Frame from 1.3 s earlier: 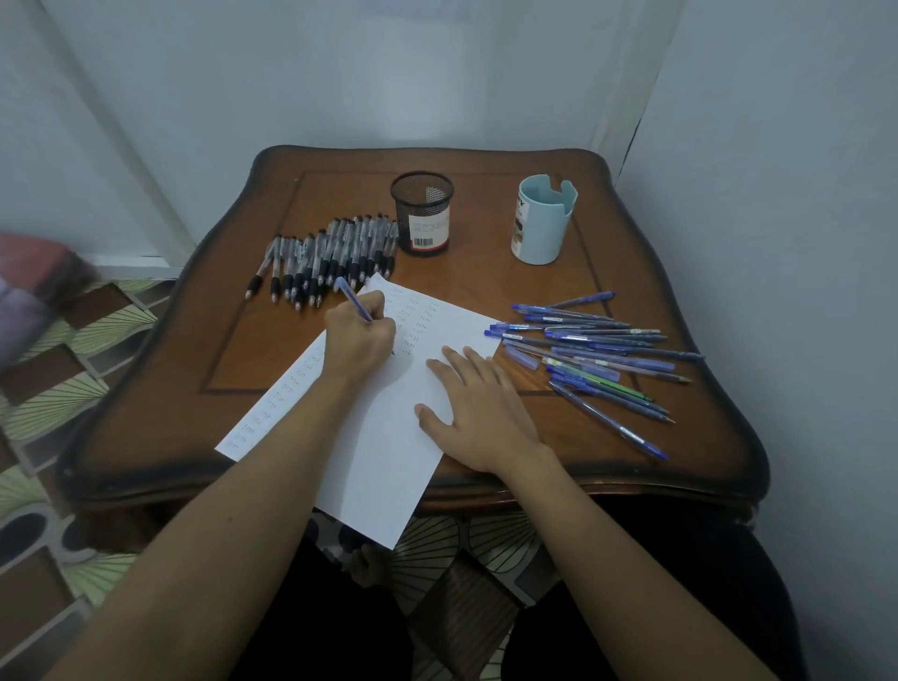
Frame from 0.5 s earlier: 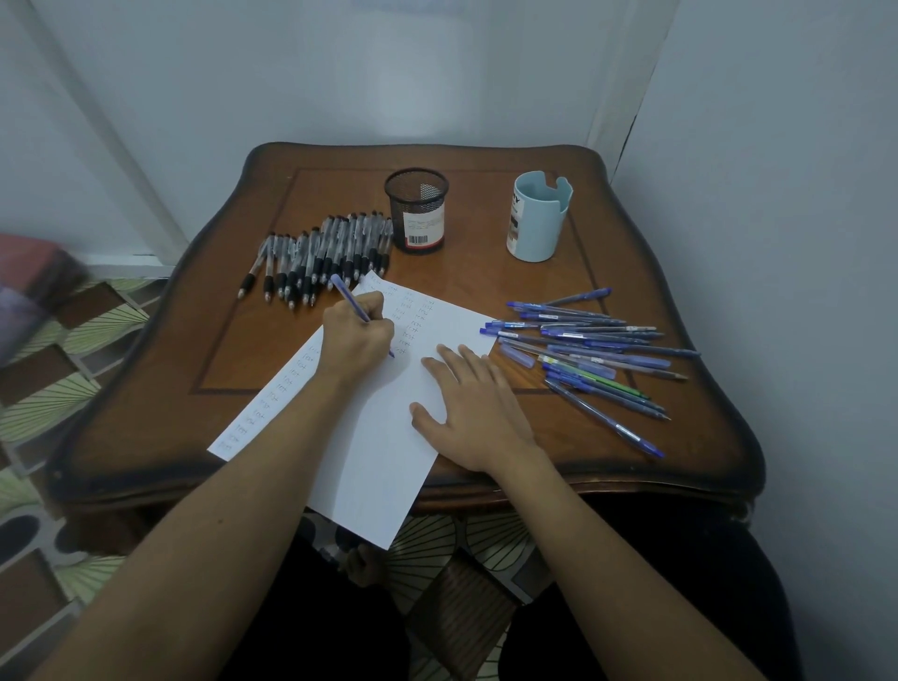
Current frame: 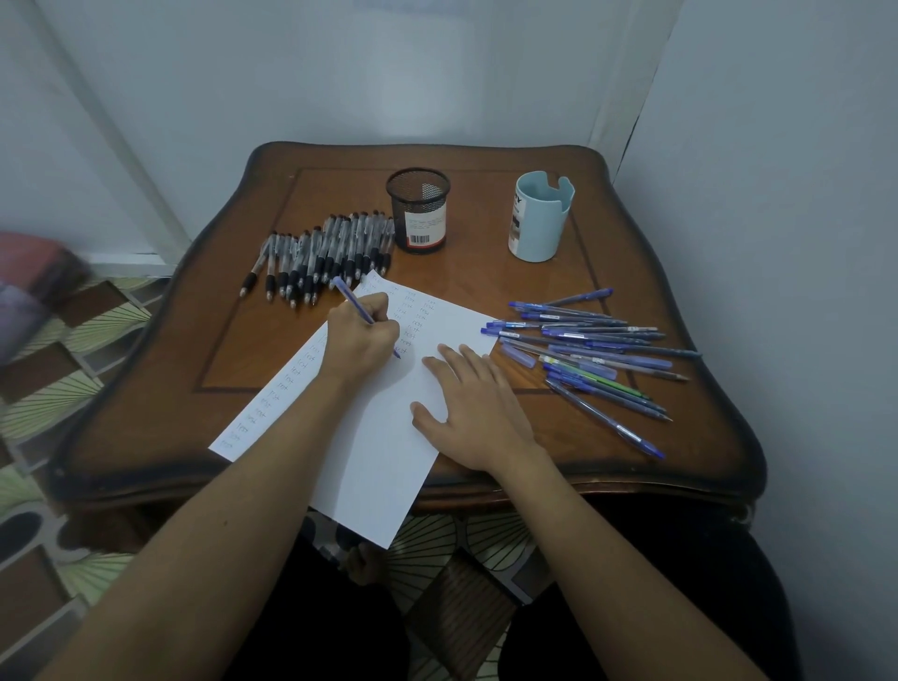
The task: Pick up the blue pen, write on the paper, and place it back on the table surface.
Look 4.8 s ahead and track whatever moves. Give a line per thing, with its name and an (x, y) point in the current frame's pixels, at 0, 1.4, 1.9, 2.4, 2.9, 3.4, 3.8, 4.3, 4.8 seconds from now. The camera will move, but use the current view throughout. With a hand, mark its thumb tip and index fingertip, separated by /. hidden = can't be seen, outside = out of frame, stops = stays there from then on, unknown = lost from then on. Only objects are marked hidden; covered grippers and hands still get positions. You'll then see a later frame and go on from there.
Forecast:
light blue ballpoint pen: (365, 315) (417, 310) (414, 314) (398, 313) (417, 321) (417, 289) (433, 272) (447, 269) (464, 266)
translucent blue pen cap: (518, 355) (485, 349) (478, 350) (469, 341) (461, 336) (449, 296) (462, 285) (460, 256) (473, 248)
left hand: (382, 334)/(374, 335) (432, 312)/(435, 312) (434, 314)/(436, 317) (418, 306)/(419, 311) (446, 321)/(445, 323) (400, 275)/(420, 286) (424, 279)/(416, 257) (434, 278)/(434, 274) (478, 295)/(487, 292)
right hand: (414, 398)/(426, 351) (492, 344)/(490, 337) (474, 347)/(472, 338) (472, 340)/(472, 331) (473, 338)/(469, 330) (463, 380)/(474, 344) (462, 385)/(476, 344) (463, 384)/(481, 343) (466, 385)/(486, 341)

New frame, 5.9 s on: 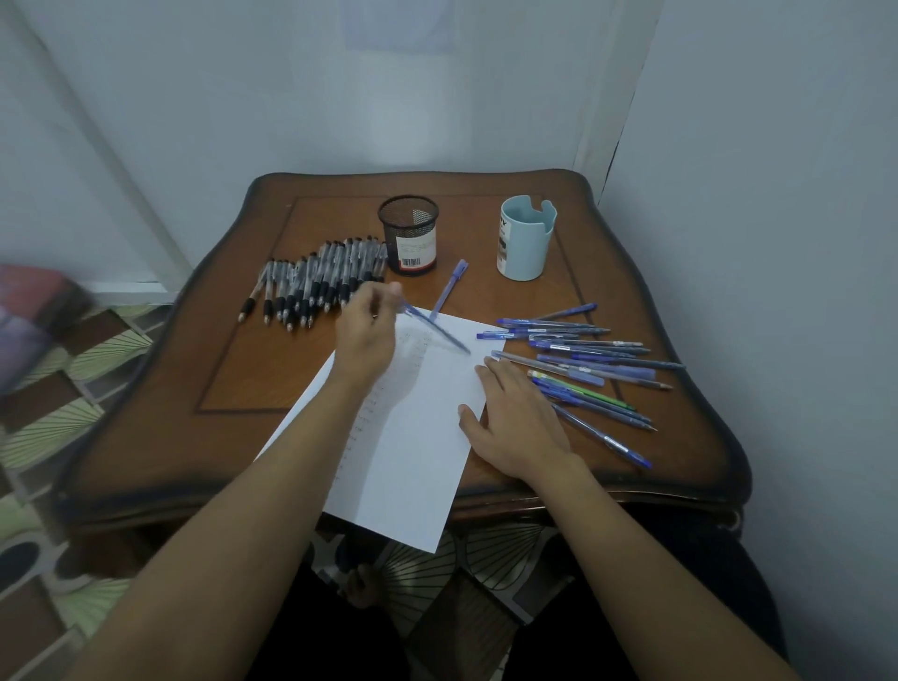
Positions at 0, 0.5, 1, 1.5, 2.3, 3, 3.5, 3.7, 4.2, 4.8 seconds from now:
blue ballpoint pen: (436, 327) (367, 351) (383, 321) (381, 333) (372, 332) (376, 335) (378, 337) (378, 335) (396, 321) (425, 276)
left hand: (395, 283)/(402, 303) (337, 302)/(352, 298) (346, 291)/(403, 306) (413, 330)/(407, 329) (382, 355)/(379, 355) (387, 357)/(382, 361) (391, 359)/(388, 361) (387, 361)/(386, 359) (399, 292)/(408, 302) (410, 285)/(418, 299)
right hand: (460, 400)/(479, 358) (450, 409)/(462, 361) stops

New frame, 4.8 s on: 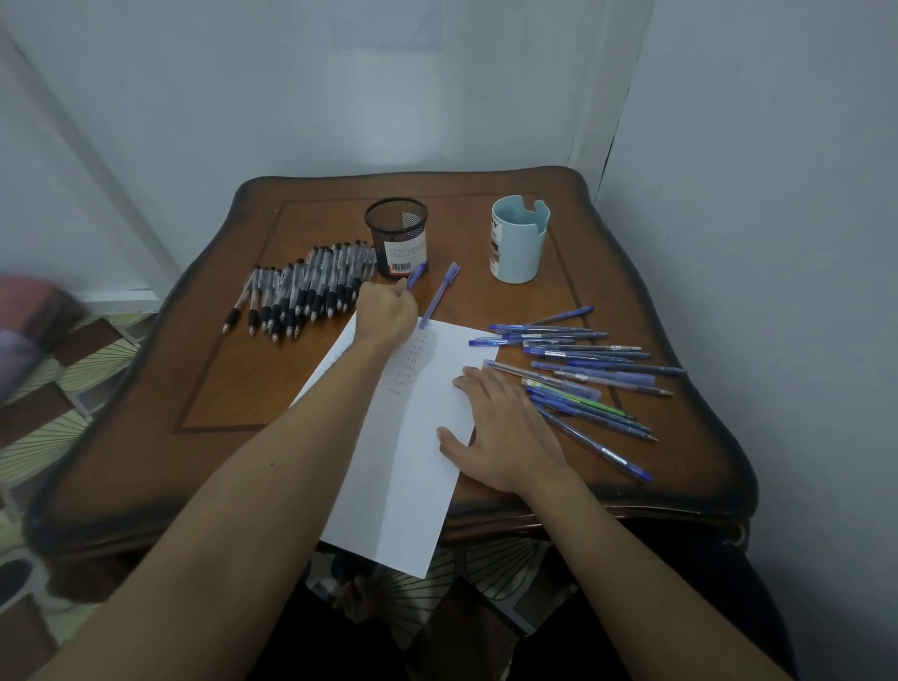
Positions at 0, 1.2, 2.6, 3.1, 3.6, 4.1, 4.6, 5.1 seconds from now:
blue ballpoint pen: (411, 284) (435, 294) stops
blue ballpoint pen: (511, 341) (506, 336) (365, 322) (364, 345) (352, 346) (357, 350) stops
left hand: (398, 291)/(408, 305) (463, 325)/(466, 323) (383, 301)/(386, 320) (407, 347)/(399, 348) (375, 369)/(366, 367) (375, 370)/(372, 373) (381, 370)/(379, 374) (381, 376)/(374, 378)

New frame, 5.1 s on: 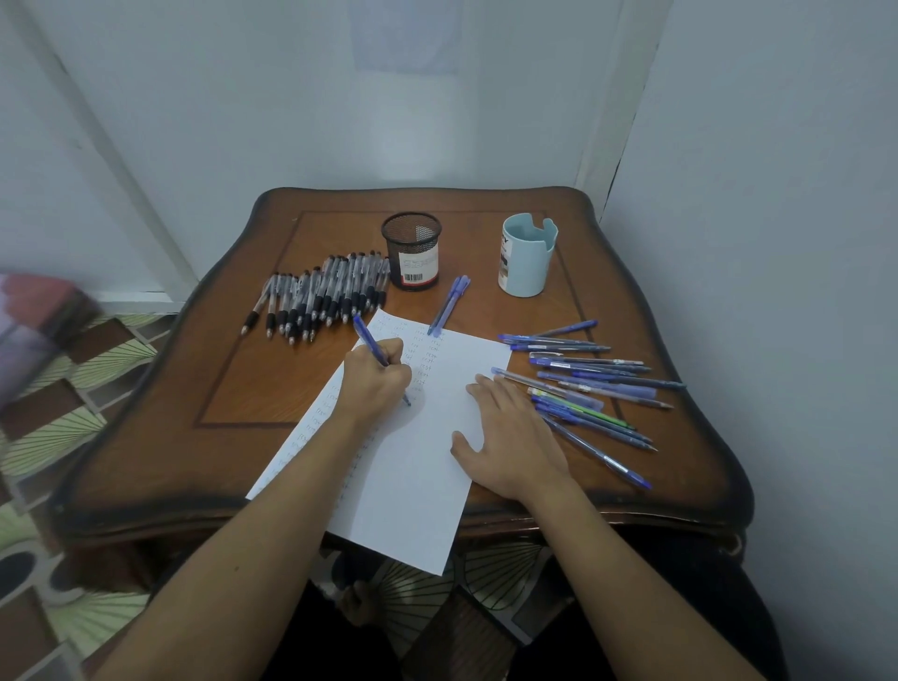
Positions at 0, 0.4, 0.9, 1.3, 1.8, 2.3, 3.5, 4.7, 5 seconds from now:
blue ballpoint pen: (379, 355) (371, 345) (399, 315) (429, 299) (450, 289) (444, 301) stops
blue ballpoint pen: (546, 340) (546, 340) (546, 340) (546, 340) (546, 340) (548, 343) (396, 340) (391, 366) (376, 365)
left hand: (393, 380)/(386, 381) (397, 336)/(398, 338) (398, 303)/(413, 313) (423, 324)/(418, 307) (439, 311)/(454, 308) (489, 335)/(503, 323) (369, 295)/(381, 295) (424, 360)/(414, 358) (388, 381)/(382, 382)

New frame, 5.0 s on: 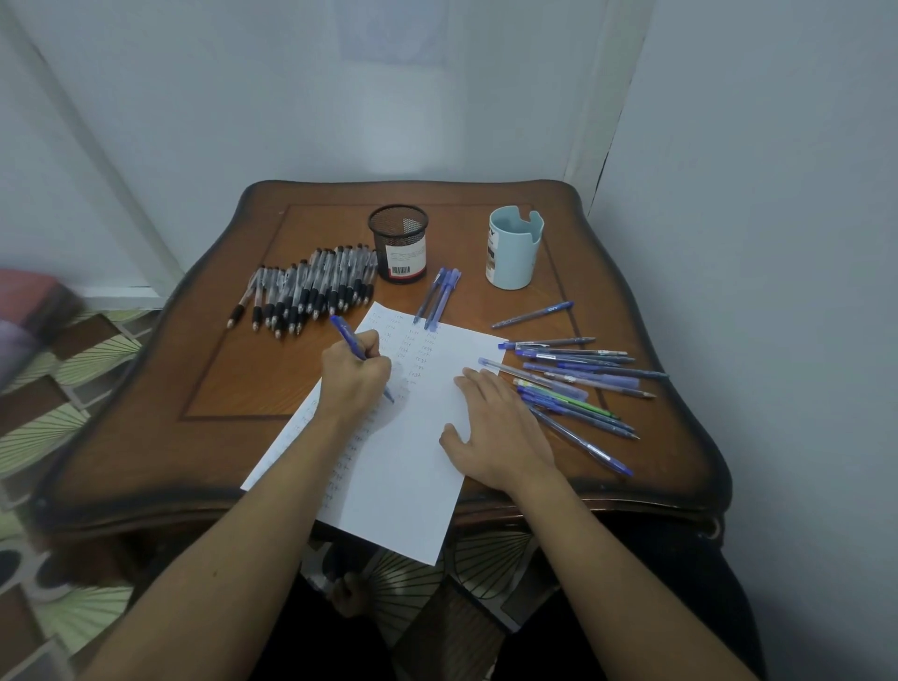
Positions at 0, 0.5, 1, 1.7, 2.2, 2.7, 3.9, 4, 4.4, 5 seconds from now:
blue ballpoint pen: (362, 357) (363, 356) (366, 359) (371, 358) (382, 351) (407, 293) (428, 294) stops
blue ballpoint pen: (532, 315) (532, 315) (532, 315) (532, 315) (532, 315) (532, 315) (532, 315) (545, 303) (496, 281) (413, 349)
left hand: (375, 373)/(368, 373) (374, 372)/(366, 373) (378, 373)/(369, 372) (382, 377)/(373, 376) (382, 311)/(399, 330) (399, 299)/(412, 300) (504, 319)/(503, 307) (502, 323)/(499, 314) (446, 270)/(453, 274) (384, 358)/(398, 342)
right hand: (441, 419)/(456, 368) (440, 419)/(455, 367) (439, 419)/(454, 368) (439, 420)/(455, 369) (439, 420)/(455, 368) (441, 419)/(456, 367) (462, 409)/(472, 394) (463, 410)/(472, 394) (464, 408)/(473, 391) (459, 407)/(465, 376)

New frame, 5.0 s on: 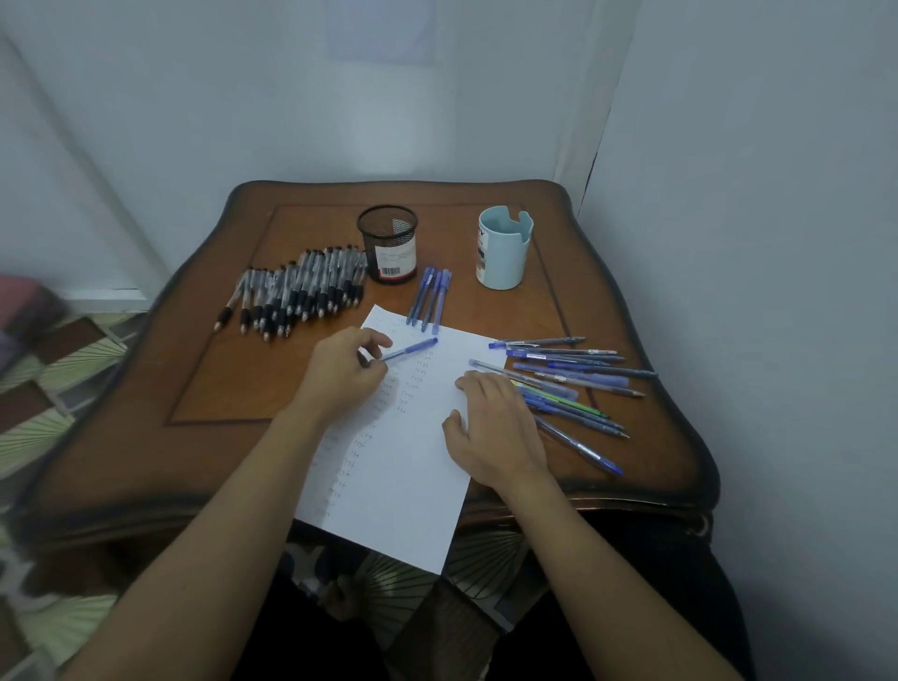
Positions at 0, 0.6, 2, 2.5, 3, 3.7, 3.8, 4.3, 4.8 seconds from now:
blue ballpoint pen: (400, 352) (404, 351) (360, 363) (351, 360) (362, 365) (368, 368) (368, 368) (371, 368) (374, 354)
left hand: (375, 360)/(388, 344) (398, 345)/(404, 339) (405, 356)/(395, 360) (371, 384)/(355, 385) (373, 388)/(369, 391) (379, 389)/(377, 395) (379, 390)/(376, 393) (381, 391)/(381, 392) (377, 322)/(396, 334)
right hand: (450, 409)/(456, 377) (439, 435)/(434, 388) (436, 442)/(433, 389) stops

